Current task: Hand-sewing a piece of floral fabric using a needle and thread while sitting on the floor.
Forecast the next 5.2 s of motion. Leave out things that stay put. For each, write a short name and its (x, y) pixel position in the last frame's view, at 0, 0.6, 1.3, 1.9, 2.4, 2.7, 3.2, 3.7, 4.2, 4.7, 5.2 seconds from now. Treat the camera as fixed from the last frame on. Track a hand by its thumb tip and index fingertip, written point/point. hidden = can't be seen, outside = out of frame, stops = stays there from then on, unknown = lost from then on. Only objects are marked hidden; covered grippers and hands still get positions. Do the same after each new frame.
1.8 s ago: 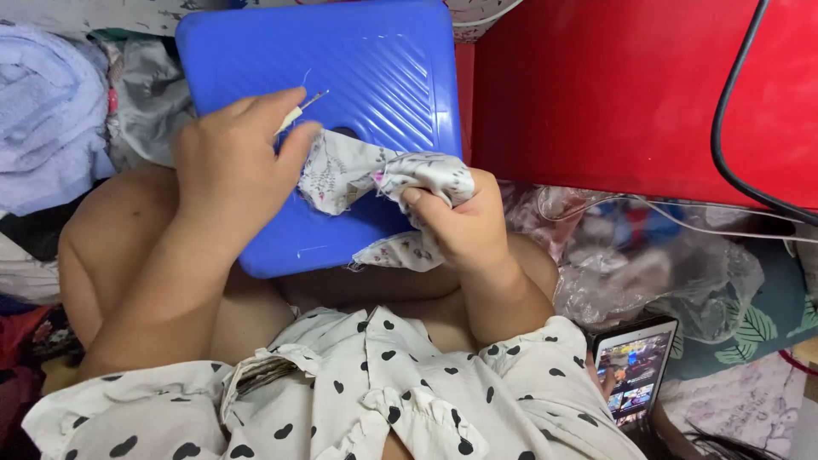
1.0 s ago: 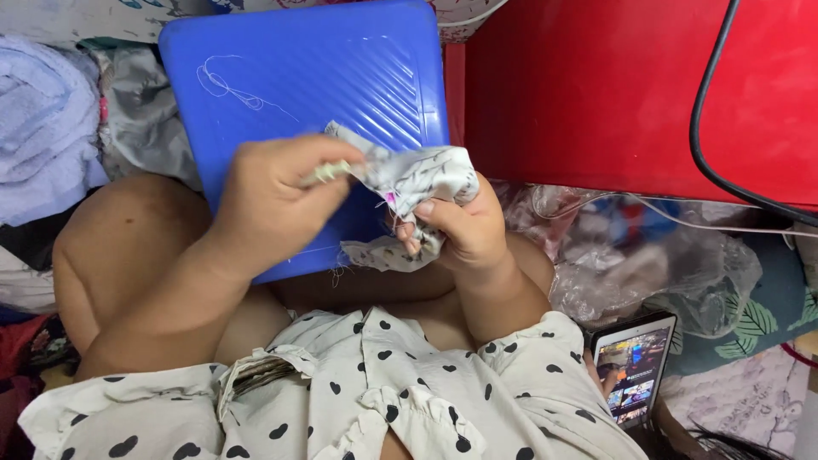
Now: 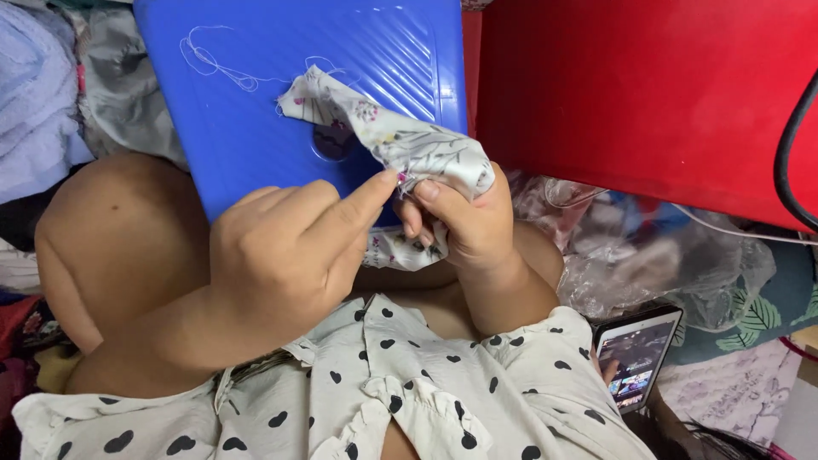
left hand: (359, 210)/(388, 172) (352, 204)/(376, 168) (356, 198)/(381, 168) (355, 203)/(382, 169) (365, 213)/(389, 187) (351, 204)/(379, 173) (354, 204)/(382, 167) (355, 197)/(384, 164) (358, 197)/(384, 166) (354, 193)/(383, 162) (367, 189)/(391, 163)
right hand: (425, 187)/(409, 176) (424, 188)/(409, 177) (420, 190)/(415, 180) (427, 189)/(415, 171) (415, 185)/(408, 177) (422, 181)/(413, 167) (426, 178)/(410, 162) (420, 178)/(407, 159) (424, 176)/(407, 162) (420, 178)/(406, 159) (413, 186)/(407, 181)

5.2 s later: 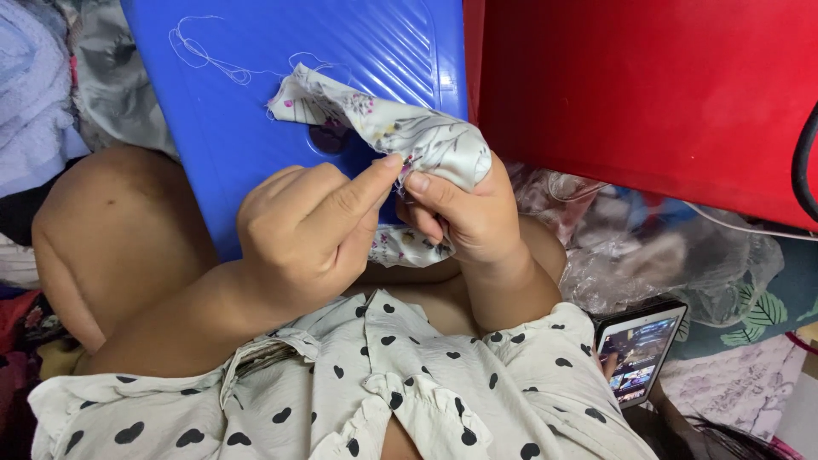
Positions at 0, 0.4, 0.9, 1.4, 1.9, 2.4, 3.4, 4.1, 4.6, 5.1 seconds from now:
white floral fabric strip: (422, 139) (422, 144) (399, 160) (418, 163) (426, 149) stops
cream-handled seam ripper: hidden hidden (301, 151) (335, 168) hidden hidden hidden hidden (254, 157) hidden
left hand: (369, 183)/(394, 157) (368, 165)/(377, 143) (318, 166)/(288, 118) (339, 165)/(351, 141) (356, 198)/(375, 156) (350, 197)/(378, 159) (351, 197)/(379, 162) (353, 191)/(377, 155) (261, 187)/(268, 150) (353, 187)/(380, 154)
right hand: (416, 181)/(410, 175) (410, 186)/(408, 171) (384, 198)/(370, 183) (416, 180)/(402, 161) (432, 173)/(417, 162) (431, 172)/(413, 154) (439, 170)/(426, 157) (432, 173)/(416, 156) (419, 181)/(416, 172) (427, 169)/(417, 154)

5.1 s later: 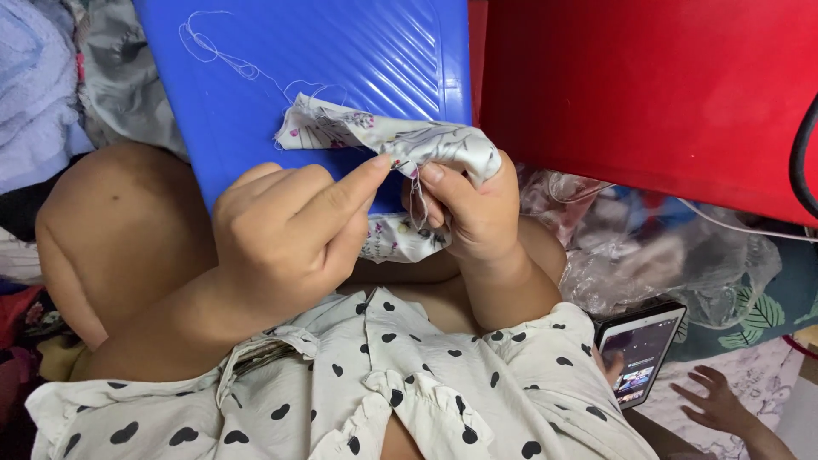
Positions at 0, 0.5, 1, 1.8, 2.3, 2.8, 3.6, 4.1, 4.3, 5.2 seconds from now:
white floral fabric strip: (424, 144) (421, 148) (422, 142) (399, 151) (410, 153) (417, 97) (396, 94) (432, 128) stops
cream-handled seam ripper: hidden hidden hidden hidden (330, 166) (331, 84) outside (371, 159) hidden hidden
left hand: (354, 188)/(380, 155) (320, 144)/(342, 110) (352, 187)/(378, 155) (292, 125)/(303, 94) (336, 183)/(370, 134) (318, 79)/(378, 57) outside (374, 156)/(394, 123) (385, 168)/(413, 134) (361, 157)/(404, 131)
right hand: (427, 171)/(417, 156) (425, 178)/(421, 163) (434, 169)/(417, 149) (397, 183)/(390, 168) (390, 177)/(393, 186) (401, 161)/(415, 170) (421, 164)/(413, 141) (421, 138)/(432, 177) (420, 143)/(433, 184) (415, 144)/(432, 180)

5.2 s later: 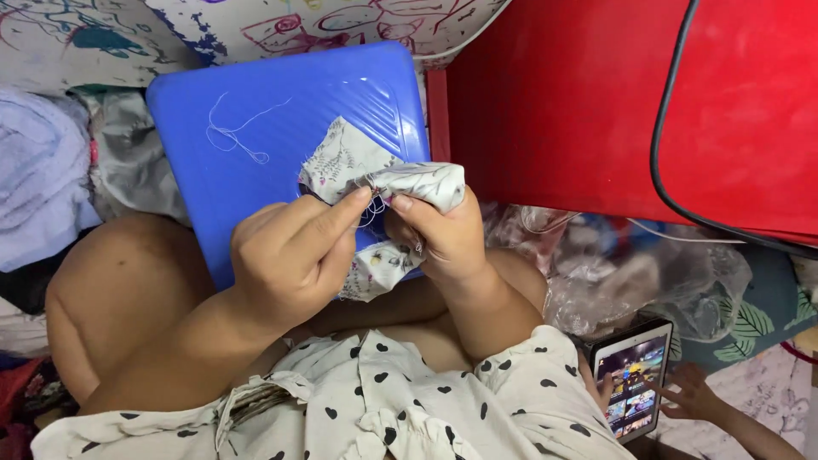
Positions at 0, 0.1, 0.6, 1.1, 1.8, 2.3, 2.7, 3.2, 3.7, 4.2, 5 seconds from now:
left hand: (340, 207)/(373, 183) (338, 208)/(371, 184) (335, 208)/(368, 183) (256, 215)/(258, 189) (337, 213)/(361, 186) (338, 210)/(358, 186) (333, 205)/(359, 187) (287, 193)/(291, 164) (346, 202)/(367, 179) (346, 199)/(374, 175) (345, 198)/(376, 173)
right hand: (389, 191)/(408, 220) (389, 192)/(407, 224) (402, 207)/(397, 192) (409, 204)/(399, 186) (407, 205)/(394, 181) (400, 207)/(392, 187) (371, 203)/(378, 212) (378, 198)/(388, 220) (391, 192)/(400, 208) (385, 180)/(412, 213) (393, 175)/(418, 214)

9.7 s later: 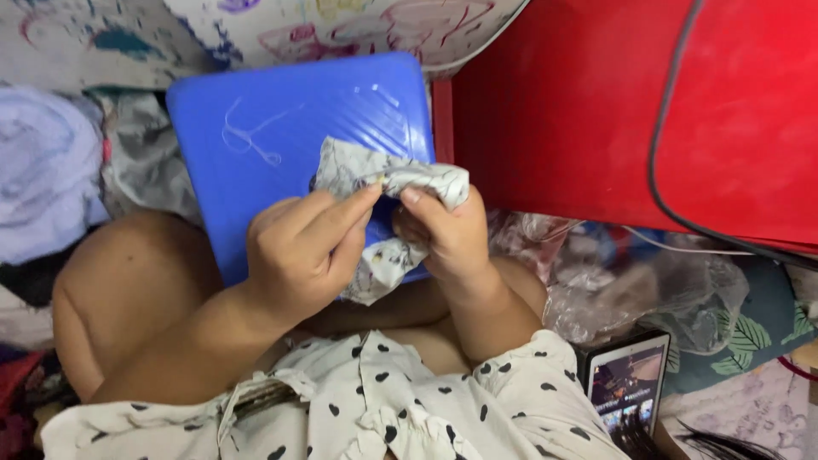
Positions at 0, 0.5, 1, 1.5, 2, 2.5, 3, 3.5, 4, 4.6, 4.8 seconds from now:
cream-handled seam ripper: hidden hidden hidden hidden hidden hidden hidden (301, 157) (280, 149) (255, 139) (244, 135)
left hand: (355, 199)/(383, 177) (355, 202)/(382, 180) (348, 194)/(372, 172) (358, 216)/(377, 193) (348, 204)/(370, 178) (318, 187)/(332, 159) (348, 204)/(370, 178) (297, 161)/(298, 125) (352, 204)/(374, 181) stops
right hand: (403, 184)/(423, 214) (411, 187)/(420, 216) (406, 192)/(410, 215) (416, 196)/(410, 190) (410, 199)/(406, 188) (417, 195)/(414, 189) (414, 199)/(412, 191) (415, 202)/(414, 193) (425, 195)/(410, 183) (417, 200)/(407, 188) (417, 200)/(406, 187)

